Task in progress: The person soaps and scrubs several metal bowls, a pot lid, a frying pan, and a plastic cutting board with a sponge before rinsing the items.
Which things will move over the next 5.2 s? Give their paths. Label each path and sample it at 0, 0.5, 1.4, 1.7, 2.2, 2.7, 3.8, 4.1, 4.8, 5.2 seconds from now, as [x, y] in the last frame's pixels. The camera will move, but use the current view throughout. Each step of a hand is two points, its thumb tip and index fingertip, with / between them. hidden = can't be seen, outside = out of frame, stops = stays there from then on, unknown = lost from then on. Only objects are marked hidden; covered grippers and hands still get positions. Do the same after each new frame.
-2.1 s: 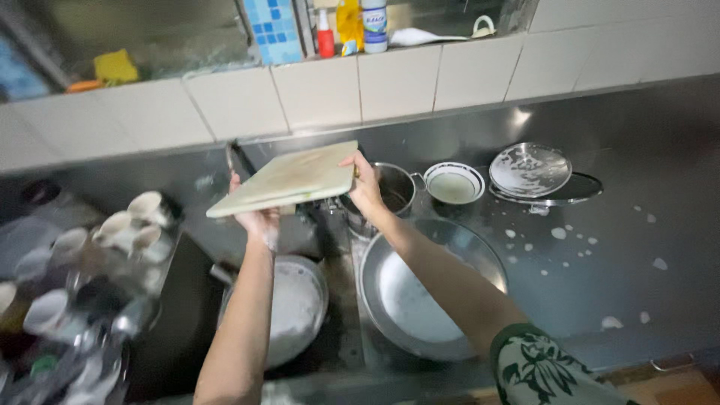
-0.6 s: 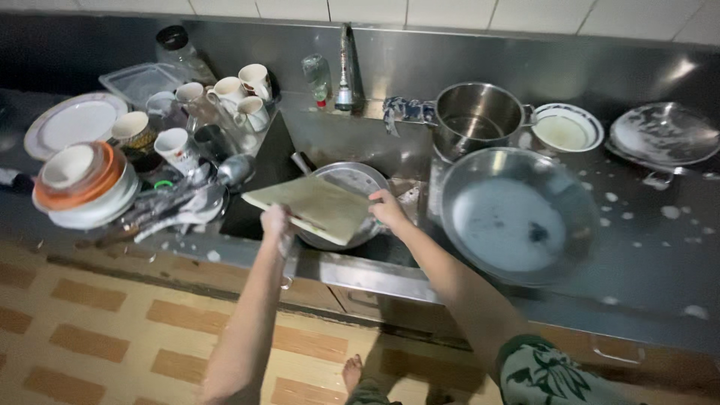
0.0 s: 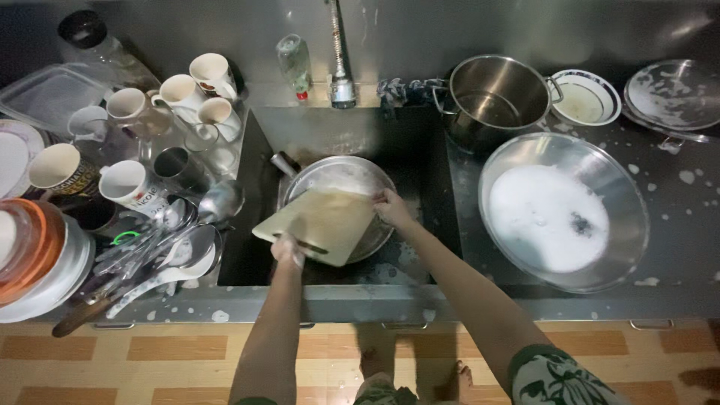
cream plastic cutting board: [322, 224] [325, 232] [388, 234] [388, 234] [388, 234] [336, 229] [329, 225] [326, 227] [327, 224] [331, 225]
steel wool scrubber: [582, 225] [582, 225] hidden hidden hidden [405, 195] [320, 235] [333, 215] [335, 194] [358, 194]
left hand: [293, 232]/[293, 231] [324, 225]/[309, 230] [551, 232]/[547, 213] [500, 218]/[495, 199] [458, 185]/[467, 176] [301, 243]/[279, 238] [288, 229]/[293, 244] [278, 231]/[285, 238] [276, 224]/[297, 234] [276, 226]/[296, 237]
right hand: [374, 205]/[375, 199] [375, 210]/[375, 205] [594, 184]/[586, 186] [548, 219]/[547, 186] [504, 234]/[495, 198] [405, 207]/[400, 186] [324, 238]/[315, 227] [330, 212]/[326, 200] [326, 197]/[321, 191] [355, 196]/[351, 190]

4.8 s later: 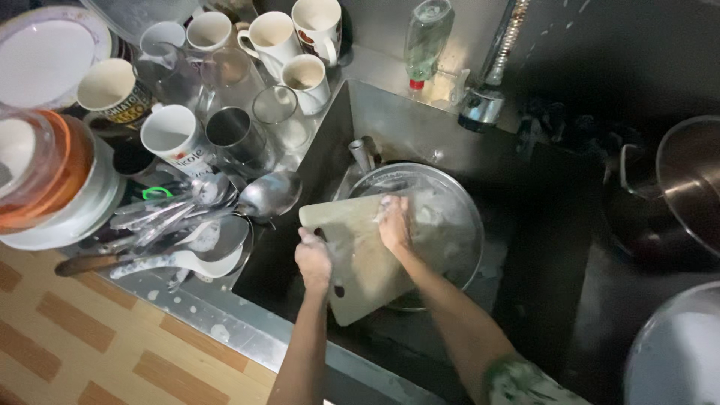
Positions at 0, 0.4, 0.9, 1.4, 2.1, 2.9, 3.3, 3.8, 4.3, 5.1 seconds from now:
cream plastic cutting board: [364, 254] [369, 256] [379, 252] [371, 255] [369, 255] [386, 254] [381, 252] [391, 241] [371, 240] [373, 248]
steel wool scrubber: [386, 210] [412, 216] [334, 241] [377, 227] [431, 221] [326, 222] [324, 218] [317, 228] [428, 246] [392, 286]
left hand: [304, 228]/[325, 246] [303, 231]/[323, 249] [308, 228]/[326, 242] [306, 229]/[321, 244] [308, 229]/[323, 242] [324, 229]/[329, 238] [329, 229]/[334, 239] [350, 240]/[342, 235] [311, 223]/[337, 218] [325, 218]/[343, 210]
right hand: [374, 211]/[371, 200] [409, 216]/[406, 207] [349, 255]/[333, 237] [373, 232]/[372, 218] [421, 224]/[424, 209] [329, 228]/[327, 218] [331, 224]/[330, 211] [328, 236]/[316, 231] [422, 238]/[433, 233] [387, 293]/[388, 287]

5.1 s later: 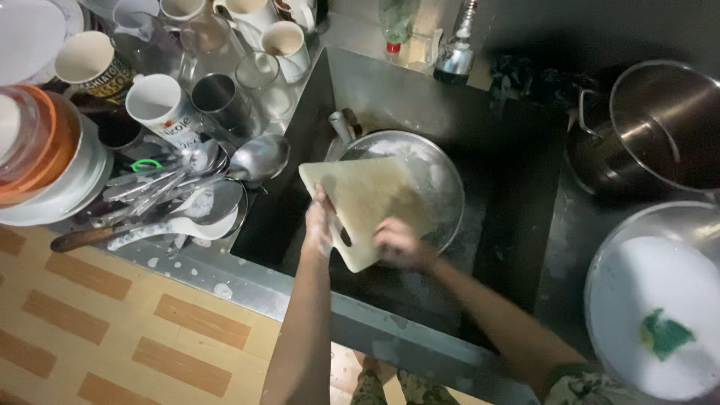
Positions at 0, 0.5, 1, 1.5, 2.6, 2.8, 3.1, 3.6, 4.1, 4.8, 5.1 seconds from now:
cream plastic cutting board: [364, 208] [363, 210] [362, 216] [359, 215] [384, 201] [398, 189] [366, 196] [355, 206] [359, 205] stops
steel wool scrubber: [384, 243] [363, 218] [350, 202] [400, 229] [431, 180] [454, 148] [442, 208] [431, 210] [399, 193] [391, 213] [344, 234]
left hand: [318, 183]/[334, 176] [317, 192]/[331, 204] [334, 212]/[324, 212] [331, 209]/[323, 210] [377, 201]/[372, 191] [370, 179]/[356, 170] [340, 195]/[322, 172] [310, 197]/[306, 212] [331, 210]/[319, 212] [328, 210]/[321, 223] [328, 207]/[317, 216]
right hand: [380, 249]/[380, 244] [368, 224]/[365, 213] [351, 214]/[346, 200] [388, 230]/[393, 222] [424, 201]/[417, 184] [433, 154]/[443, 136] [434, 210]/[451, 198] [420, 203]/[433, 200] [390, 193]/[392, 186] [370, 219]/[372, 207] [352, 242]/[342, 229]

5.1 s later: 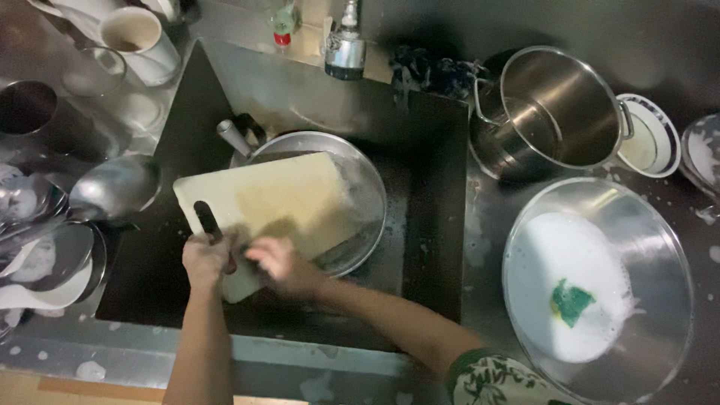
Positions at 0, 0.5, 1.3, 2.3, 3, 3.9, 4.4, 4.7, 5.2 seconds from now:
cream plastic cutting board: [270, 216] [267, 221] [269, 229] [306, 223] [289, 215] [292, 225] [286, 249] [263, 319] [534, 322]
steel wool scrubber: [258, 259] [332, 203] [301, 163] hidden hidden hidden [379, 224] [398, 206] [589, 237]
left hand: [234, 232]/[224, 243] [241, 237]/[219, 244] [241, 243]/[229, 251] [293, 234]/[291, 198] [281, 237]/[267, 232] [252, 223]/[252, 214] [244, 226]/[242, 229] [199, 256]/[173, 253] [308, 241]/[279, 223]
right hand: [268, 266]/[254, 254] [326, 207]/[332, 192] [301, 172]/[296, 162] [240, 145]/[241, 147] [323, 174]/[328, 167] [371, 236]/[379, 218] [384, 214]/[392, 209] [403, 205]/[402, 201] [585, 214]/[584, 205]

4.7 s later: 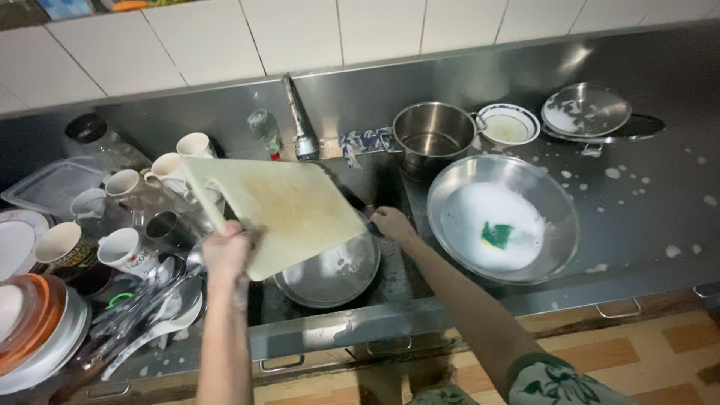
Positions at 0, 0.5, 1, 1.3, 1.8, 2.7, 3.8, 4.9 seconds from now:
cream plastic cutting board: [279, 211] [349, 186] [464, 198] [494, 203] stops
steel wool scrubber: [370, 218] [440, 181] [544, 197] [509, 200] [502, 188] [506, 206] stops
clear dish soap bottle with red cap: [266, 133] [266, 133] [266, 133] [266, 133] [266, 133] [266, 133] [301, 188] [509, 157]
left hand: [258, 235]/[248, 233] [298, 210]/[285, 206] [416, 223]/[412, 221] [442, 227]/[429, 230] [439, 213]/[406, 224] [286, 176]/[256, 163] [286, 175]/[265, 177] [463, 173]/[463, 164]
right hand: [373, 216]/[375, 217] [436, 172]/[438, 168] [534, 195]/[540, 185] [500, 207]/[501, 193] [476, 203]/[484, 182] [309, 198]/[294, 171] [352, 202]/[337, 168] [511, 148]/[518, 143]

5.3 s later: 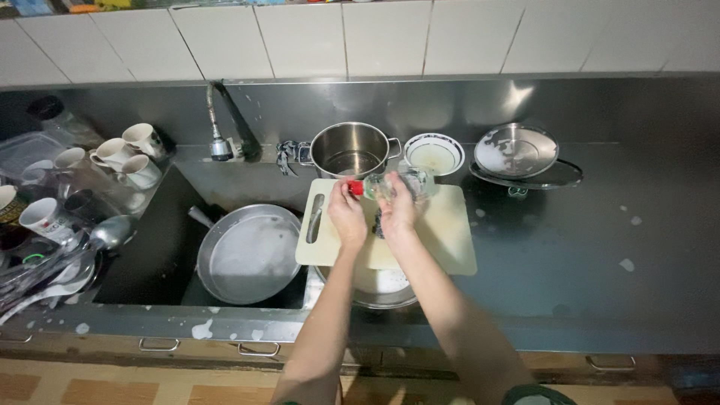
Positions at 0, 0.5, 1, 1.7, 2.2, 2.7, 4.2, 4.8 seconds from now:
steel wool scrubber: [379, 226] [379, 226] [379, 226] [379, 226] [379, 226] [379, 226] [369, 229] [385, 210]
clear dish soap bottle with red cap: [397, 185] [398, 176] [382, 178] [214, 191] [178, 151] [198, 129] stops
left hand: [347, 185]/[353, 180] [343, 188]/[348, 188] [350, 173]/[368, 169] [208, 211]/[208, 198] [217, 176]/[207, 164] [231, 154]/[212, 142] [341, 226]/[320, 219] [340, 236]/[325, 230]
right hand: [392, 178]/[402, 173] [388, 176]/[409, 162] [377, 177]/[409, 163] [233, 194]/[246, 181] [207, 183]/[226, 149] [212, 179]/[227, 145] [365, 239]/[369, 219] [382, 209]/[381, 203]

